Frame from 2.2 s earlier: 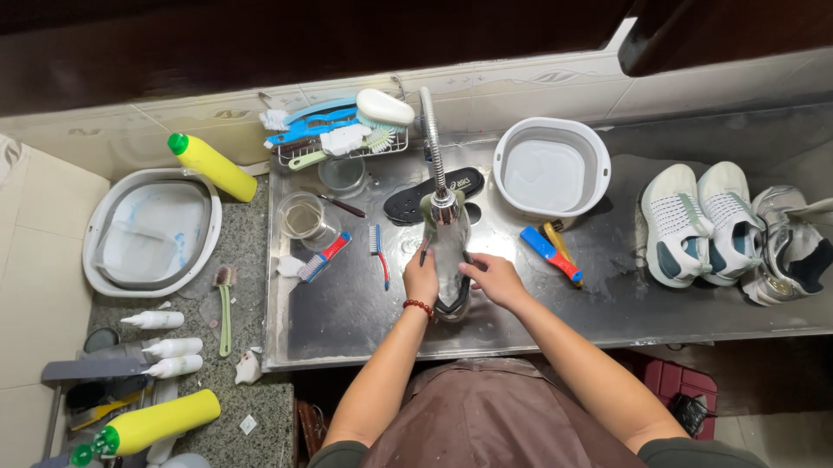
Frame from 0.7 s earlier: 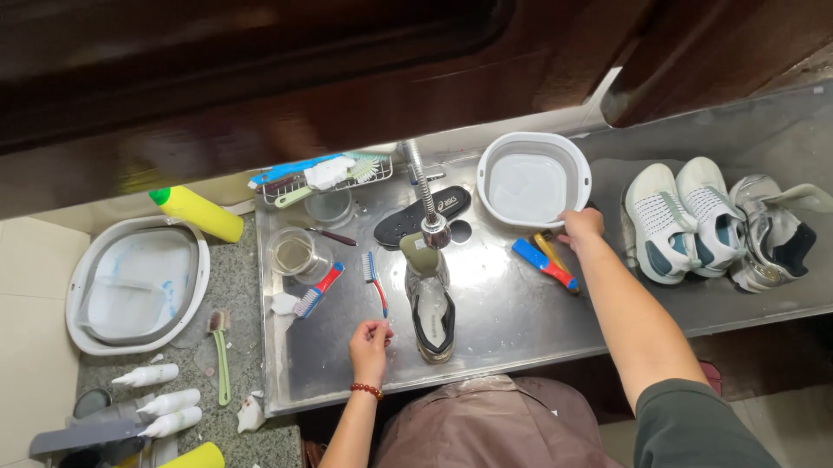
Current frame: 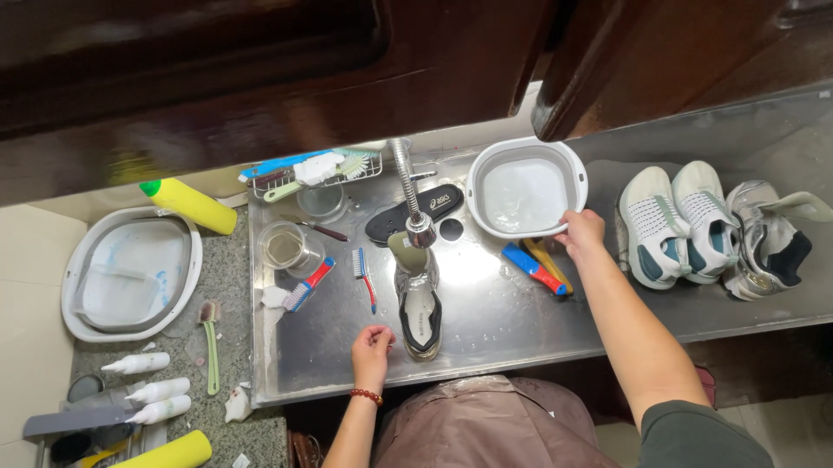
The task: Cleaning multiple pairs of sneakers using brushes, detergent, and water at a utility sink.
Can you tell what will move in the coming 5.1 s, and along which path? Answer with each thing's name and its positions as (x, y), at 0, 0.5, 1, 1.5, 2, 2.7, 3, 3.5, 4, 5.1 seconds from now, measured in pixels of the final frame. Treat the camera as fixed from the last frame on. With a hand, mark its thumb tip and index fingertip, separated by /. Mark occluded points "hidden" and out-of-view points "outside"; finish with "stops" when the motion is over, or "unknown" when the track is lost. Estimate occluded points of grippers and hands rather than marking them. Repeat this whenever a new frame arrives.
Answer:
large white detergent jug: hidden hidden hidden hidden hidden hidden hidden (699, 401) outside (719, 461)
orange jug cap: hidden hidden hidden hidden hidden hidden hidden (723, 421) outside (645, 341)
brown wooden cabinet door: hidden hidden hidden hidden (694, 325) (683, 376) (678, 400) (669, 440) (646, 403) (658, 421)
left hand: (387, 329)/(388, 329) (395, 322)/(394, 321) (464, 329)/(466, 325) (519, 338)/(510, 348) (628, 403)/(629, 383) (662, 432)/(674, 399) unknown
right hand: (563, 216)/(565, 209) (580, 222)/(582, 220) (540, 376)/(545, 360) (628, 405)/(636, 397) (656, 352)/(661, 332) (638, 330)/(639, 328) (605, 329)/(605, 326) (695, 396)/(692, 391) outside outside

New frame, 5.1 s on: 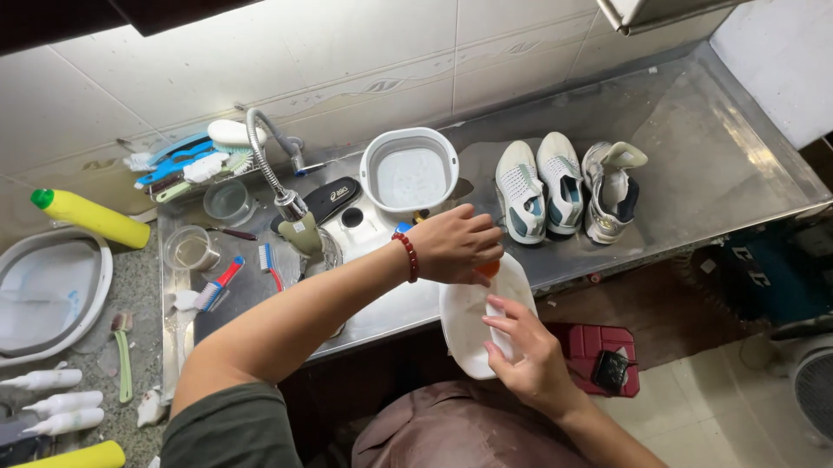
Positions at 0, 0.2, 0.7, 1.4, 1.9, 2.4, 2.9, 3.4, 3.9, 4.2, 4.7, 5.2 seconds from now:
large white detergent jug: (485, 316) (485, 315) (498, 317) (503, 332) (504, 294) (490, 243) (479, 216) (474, 203) (467, 192) (466, 192) (466, 197) (458, 196)
orange jug cap: (488, 266) (488, 267) (481, 266) (381, 251) (401, 285) (408, 297) stops
left hand: (487, 285)/(487, 253) (503, 286)/(481, 256) (478, 275)/(501, 263) (391, 266)/(384, 252) (388, 275)/(383, 268) (445, 226)/(476, 225) (421, 227)/(474, 223) (418, 217)/(466, 211) (418, 198)/(446, 188) (417, 198)/(447, 189) (415, 211)/(457, 204) (415, 207)/(443, 198)
right hand: (484, 349)/(481, 322) (490, 345)/(485, 321) (495, 349)/(488, 332) (506, 348)/(514, 316) (520, 286)/(524, 257) (444, 177)/(450, 171) (423, 162)/(426, 156) (412, 149)/(418, 143) (411, 132)/(423, 124) (407, 134)/(417, 125) (402, 153)/(410, 141) (397, 148)/(411, 140)

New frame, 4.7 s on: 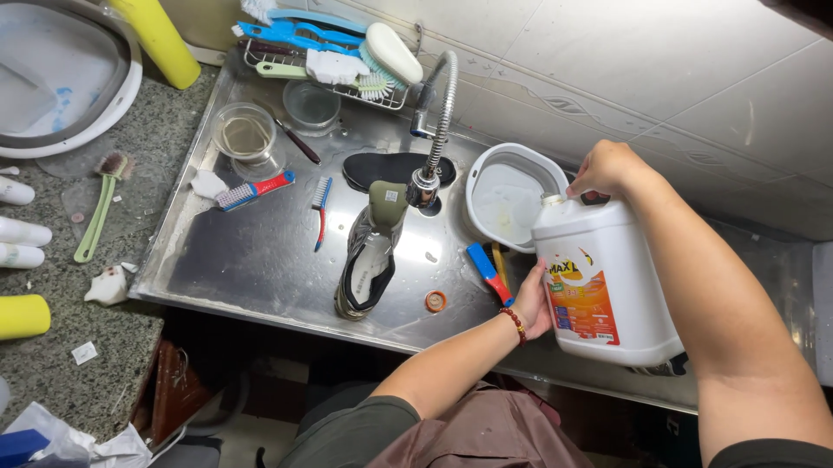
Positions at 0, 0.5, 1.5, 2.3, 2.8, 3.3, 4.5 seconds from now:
large white detergent jug: (605, 279) (599, 275) (594, 259) (621, 389) (650, 403) (655, 410) (667, 413)
orange jug cap: (436, 302) (436, 302) hidden (598, 295) (598, 316) (599, 320) hidden
left hand: (540, 257)/(576, 271) (538, 250)/(560, 252) (442, 296)/(450, 293) (651, 331)/(645, 306) (663, 371)/(712, 353) (673, 365)/(711, 386) (635, 341)/(633, 339)
right hand: (572, 197)/(583, 188) (580, 195)/(595, 194) (621, 214)/(633, 211) (649, 376)/(665, 370) (650, 390)/(665, 389) (649, 394)/(664, 395) (658, 396)/(665, 396)

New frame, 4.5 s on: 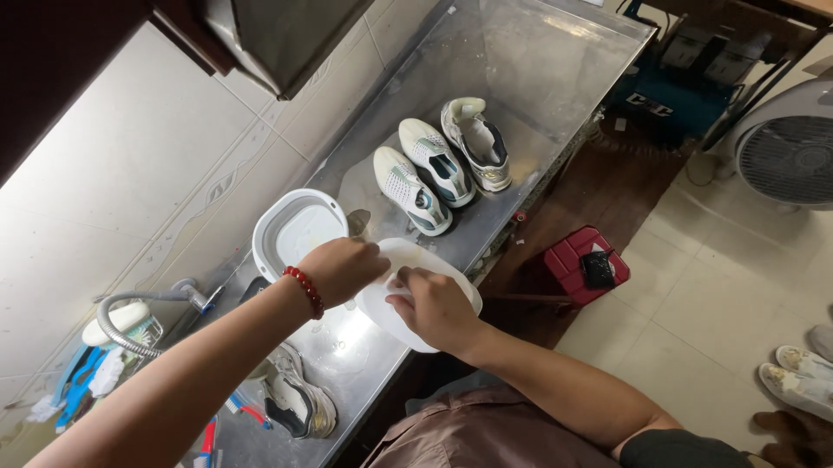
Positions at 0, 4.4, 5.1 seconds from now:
left hand: (370, 274)/(370, 274) outside outside/(237, 465)
right hand: (390, 298)/(400, 288) (538, 308)/(541, 305) (261, 358)/(263, 347)

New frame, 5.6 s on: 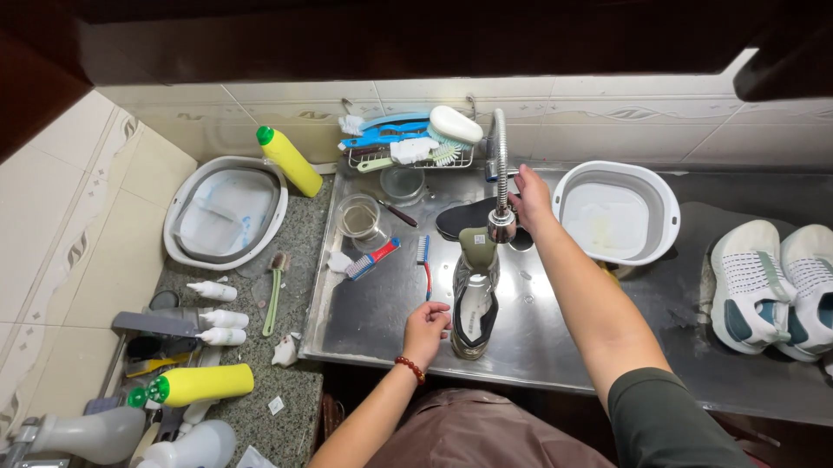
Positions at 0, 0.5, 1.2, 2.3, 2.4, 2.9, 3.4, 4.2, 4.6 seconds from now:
silver sneaker with olive tongue: (475, 299) (475, 299) (525, 313) (531, 310) (532, 309) (540, 294) (529, 292) (523, 286) (533, 287)
left hand: (448, 314)/(449, 308) (444, 305)/(434, 299) (489, 254)/(496, 260) (494, 256)/(509, 256) (494, 252)/(509, 253) (526, 266)/(512, 242) (506, 255)/(490, 240) (486, 252)/(493, 244) (481, 239)/(501, 236)
right hand: (524, 166)/(523, 164) (491, 283)/(508, 252) (547, 312)/(546, 310) (558, 307)/(553, 296) (561, 306)/(557, 295) (573, 300)/(574, 288) (554, 303)/(557, 290) (560, 301)/(574, 287) (565, 311)/(597, 285)

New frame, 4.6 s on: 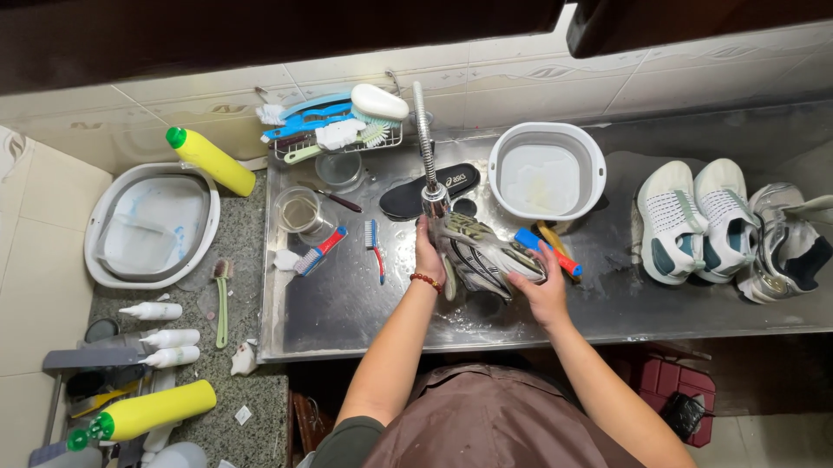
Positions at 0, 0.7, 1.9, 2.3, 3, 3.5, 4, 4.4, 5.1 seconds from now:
silver sneaker with olive tongue: (482, 255) (440, 242) (486, 246) (497, 248) (457, 257) (451, 264) (451, 266) (430, 259) (436, 243)
left hand: (422, 217)/(443, 210) (371, 219)/(383, 209) (463, 237)/(453, 225) (462, 237)/(448, 236) (428, 245)/(420, 248) (434, 277)/(407, 246) (426, 265)/(414, 240) (443, 258)/(388, 256) (427, 251)/(406, 221)
right hand: (512, 273)/(538, 242) (475, 273)/(499, 224) (539, 238)/(514, 240) (550, 236)/(529, 242) (519, 245)/(498, 272) (498, 249)/(492, 281) (492, 266)/(494, 280) (469, 263)/(471, 285) (448, 247)/(446, 245)

